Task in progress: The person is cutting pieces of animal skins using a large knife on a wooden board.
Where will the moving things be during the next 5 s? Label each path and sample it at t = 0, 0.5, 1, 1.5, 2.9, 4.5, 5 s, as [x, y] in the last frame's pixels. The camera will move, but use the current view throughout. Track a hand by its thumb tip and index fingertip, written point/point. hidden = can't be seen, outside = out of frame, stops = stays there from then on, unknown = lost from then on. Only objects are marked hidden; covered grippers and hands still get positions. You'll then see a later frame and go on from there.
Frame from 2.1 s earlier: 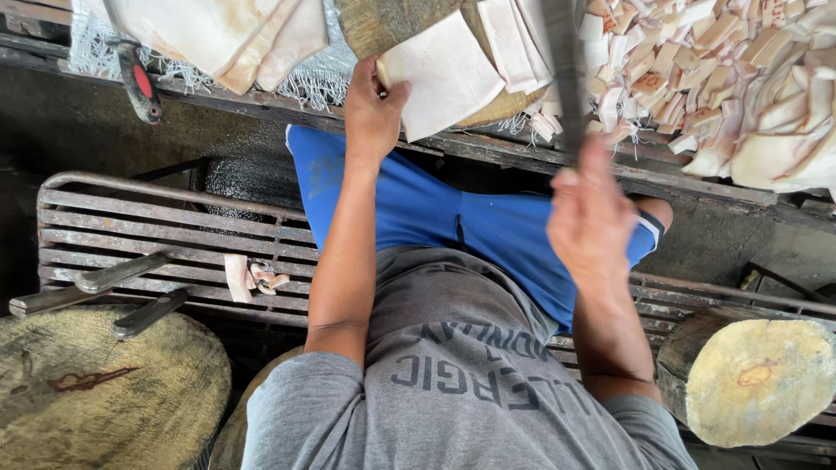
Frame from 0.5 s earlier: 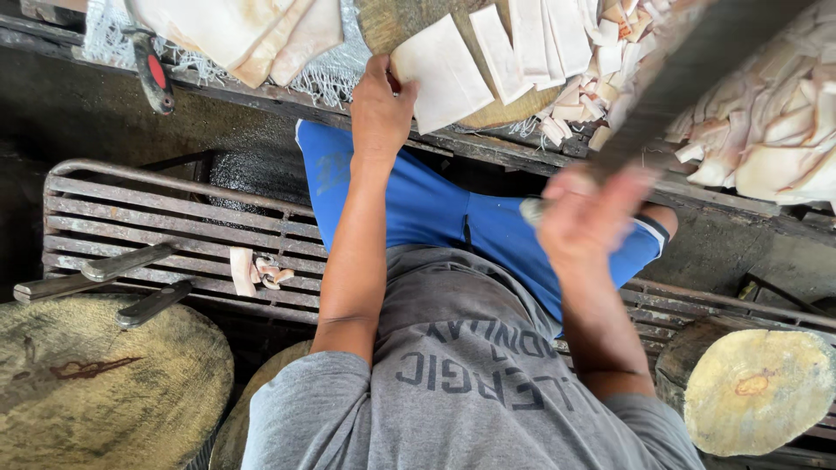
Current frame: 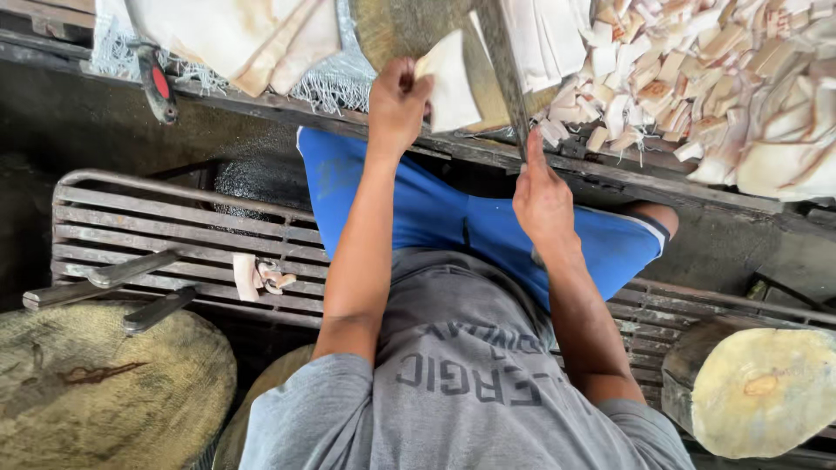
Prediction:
large machete knife: [507, 78] [479, 84] [637, 84] [491, 100] [613, 67] [546, 57] [551, 62]
square sheet of animal skin: [451, 82] [449, 69] [454, 61] [470, 66] hidden hidden hidden
stack of animal skin strips: [546, 42] [546, 42] [546, 42] [546, 42] [549, 32] outside outside
left hand: [429, 76]/[420, 78] [431, 63]/[413, 47] [410, 57]/[397, 53] [474, 74]/[462, 55] [452, 68]/[583, 6] outside outside
right hand: [526, 175]/[537, 130] [511, 175]/[517, 131] [543, 165]/[568, 123] [507, 169]/[518, 119] [573, 155]/[610, 120] [531, 142]/[555, 97] [538, 156]/[560, 111]

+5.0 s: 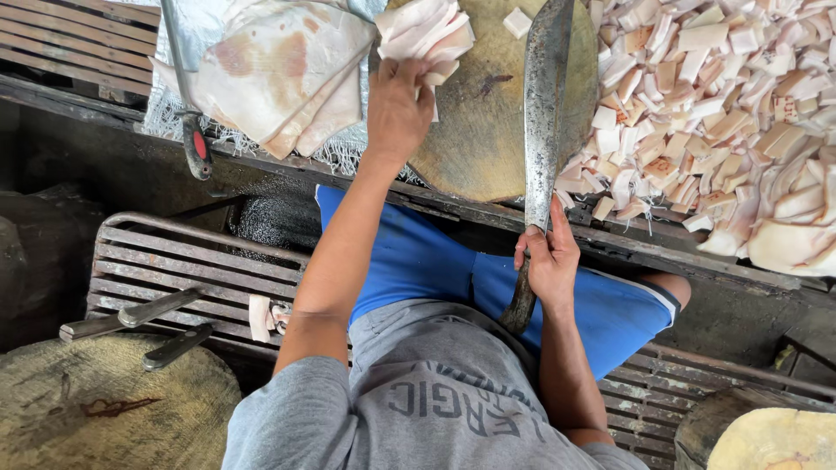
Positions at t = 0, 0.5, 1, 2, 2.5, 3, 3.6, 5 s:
large machete knife: [541, 144] [562, 161] [562, 164] [523, 166] [511, 166] [493, 163] [553, 158] [594, 167]
stack of animal skin strips: [425, 35] [435, 104] [435, 104] [435, 104] [435, 104] [435, 104] [416, 78] [423, 81]
strip of animal skin: hidden [498, 157] [502, 172] [496, 173] [490, 172] [486, 171] [557, 135] hidden
left hand: [426, 85]/[425, 64] [506, 149]/[507, 139] [480, 168]/[477, 156] [469, 167]/[471, 156] [471, 167]/[469, 157] [464, 169]/[459, 156] [426, 100]/[418, 82] [465, 130]/[477, 100]
right hand: [532, 227]/[552, 187] [548, 250]/[573, 211] [569, 265]/[593, 231] [553, 269]/[563, 228] [541, 272]/[548, 231] [533, 281]/[537, 241] [584, 248]/[604, 213] [581, 260]/[608, 224]

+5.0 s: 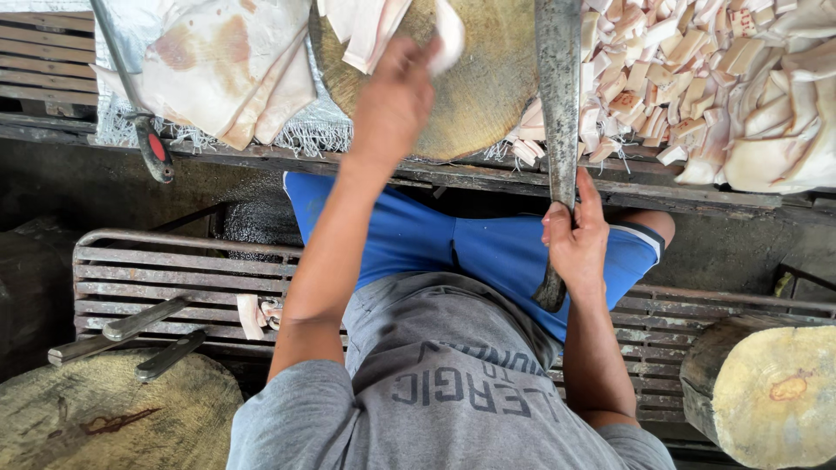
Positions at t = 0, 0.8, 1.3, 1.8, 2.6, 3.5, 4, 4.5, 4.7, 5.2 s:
large machete knife: [560, 111] [493, 108] [474, 115] [479, 114] [513, 114] [583, 113] [633, 118] [562, 114] [619, 120] [635, 123]
strip of animal skin: [447, 37] [461, 122] [455, 125] [456, 125] [450, 129] hidden hidden hidden hidden hidden
strip of animal skin: hidden hidden hidden hidden hidden [465, 58] [472, 126] [459, 128] [467, 119] [459, 119]
left hand: [423, 89]/[430, 54] [439, 152]/[434, 118] [438, 150]/[436, 118] [446, 148]/[440, 118] [383, 75]/[363, 37] [442, 79]/[445, 71] [448, 130]/[450, 120] [447, 123]/[447, 106] [450, 126]/[440, 113] [443, 126]/[437, 119]
right hand: [557, 210]/[580, 168] [537, 219]/[540, 178] [528, 220]/[533, 181] [521, 228]/[530, 186] [539, 231]/[551, 190] [587, 200]/[604, 158] [608, 224]/[646, 193] [576, 218]/[598, 178] [576, 219]/[610, 194] [580, 224]/[618, 198]

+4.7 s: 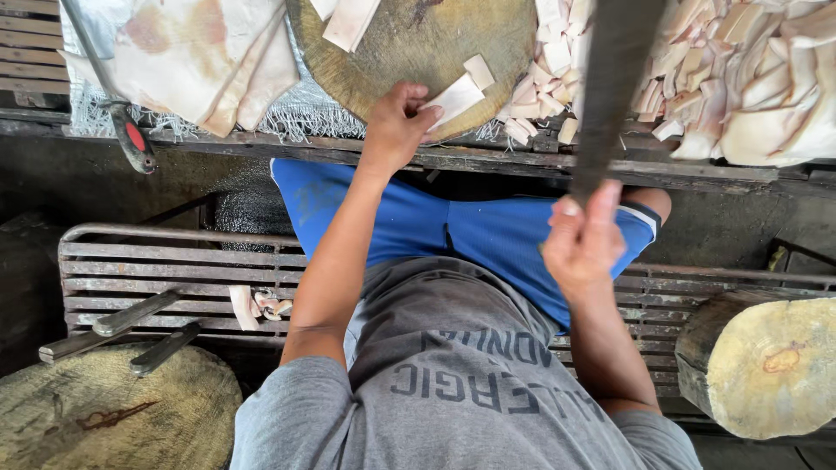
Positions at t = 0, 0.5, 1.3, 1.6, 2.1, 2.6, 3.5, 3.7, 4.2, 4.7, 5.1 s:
large machete knife: [607, 98] [624, 100] [477, 90] [481, 115] [574, 71] [537, 82] [501, 86] [510, 78] [496, 87] [471, 97] [471, 134]
strip of animal skin: hidden hidden hidden hidden [383, 12] [461, 106] [457, 107] [450, 99] stops
left hand: [435, 111]/[424, 97] [428, 111]/[421, 104] [392, 87]/[380, 57] [363, 41]/outside [376, 29]/[383, 6] [438, 117]/[440, 99] [432, 120]/[429, 105] [431, 117]/[427, 103] [428, 106]/[424, 99] [396, 82]/[380, 62] [381, 49]/[355, 21]
right hand: [566, 202]/[599, 175] [570, 207]/[608, 178] [528, 213]/[537, 168] [536, 229]/[544, 188] [586, 164]/[603, 123] [557, 193]/[579, 150] [531, 203]/[536, 162] [545, 202]/[555, 163] [535, 210]/[542, 165] [520, 211]/[523, 167] [533, 224]/[536, 184]

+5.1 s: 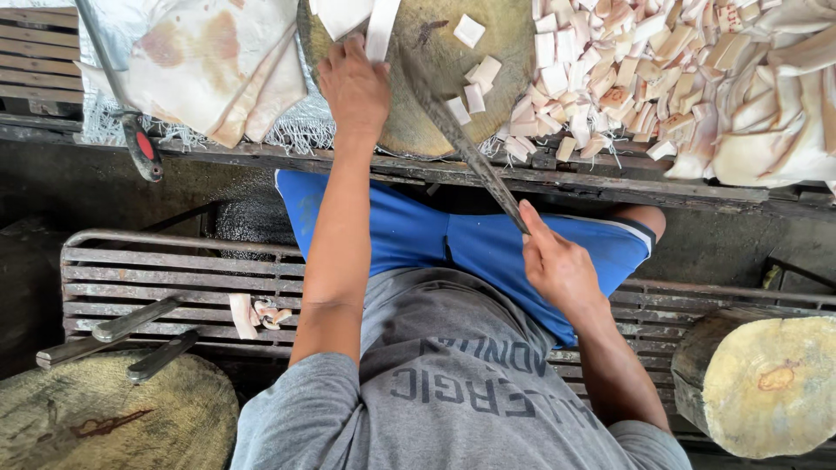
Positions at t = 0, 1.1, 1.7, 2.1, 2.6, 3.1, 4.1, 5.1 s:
large machete knife: [468, 150] [540, 117] [487, 106] [555, 112] [571, 120] [570, 123] [577, 67] [523, 112]
stack of animal skin strips: [341, 14] [341, 14] [341, 14] [341, 14] [341, 14] [341, 14] outside hidden
strip of animal skin: [381, 27] [462, 109] [451, 118] [449, 110] [438, 114] [430, 119] hidden hidden
left hand: [382, 67]/[357, 41] [431, 110]/[437, 94] [422, 137]/[421, 115] [422, 135]/[418, 115] [421, 135]/[417, 115] [414, 130]/[406, 111] [376, 26]/outside [442, 119]/[432, 104]
right hand: [529, 239]/[531, 199] [548, 202]/[565, 163] [530, 213]/[537, 172] [544, 213]/[566, 185] [543, 219]/[569, 193] [541, 227]/[568, 200] [587, 159]/[605, 120] [539, 210]/[558, 167]

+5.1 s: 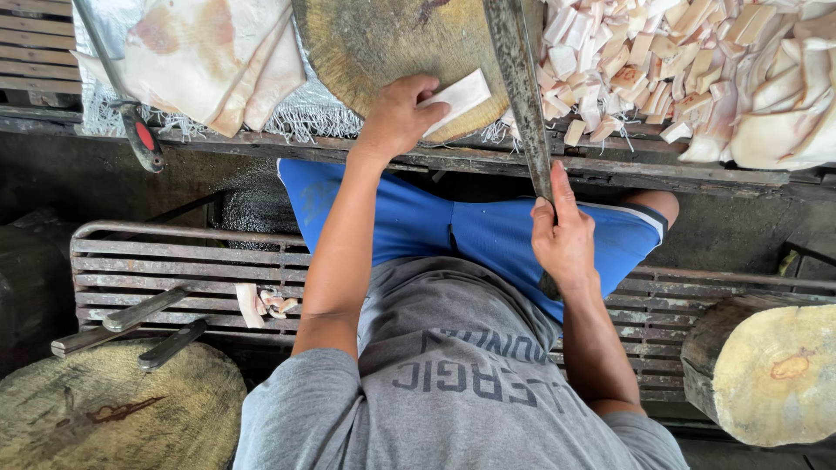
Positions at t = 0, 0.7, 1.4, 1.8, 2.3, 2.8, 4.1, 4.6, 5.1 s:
large machete knife: [525, 102] [540, 95] [603, 109] [495, 94] [475, 93] [503, 82] [481, 95] [469, 97] [513, 98]
strip of animal skin: [455, 101] [439, 108] [436, 105] [431, 105] [437, 92] [513, 50] hidden hidden hidden
left hand: [442, 110]/[431, 95] [415, 110]/[416, 97] [424, 109]/[417, 96] [420, 113]/[412, 101] [388, 84]/[379, 71] outside [425, 133]/[421, 111] [428, 133]/[425, 121] [440, 124]/[430, 115]
right hand: [543, 203]/[562, 159] [561, 206]/[582, 165] [569, 210]/[606, 175] [538, 206]/[549, 168] [524, 211]/[529, 165] [547, 187]/[555, 149] [530, 209]/[529, 167] [517, 210]/[519, 169] [535, 206]/[557, 170]

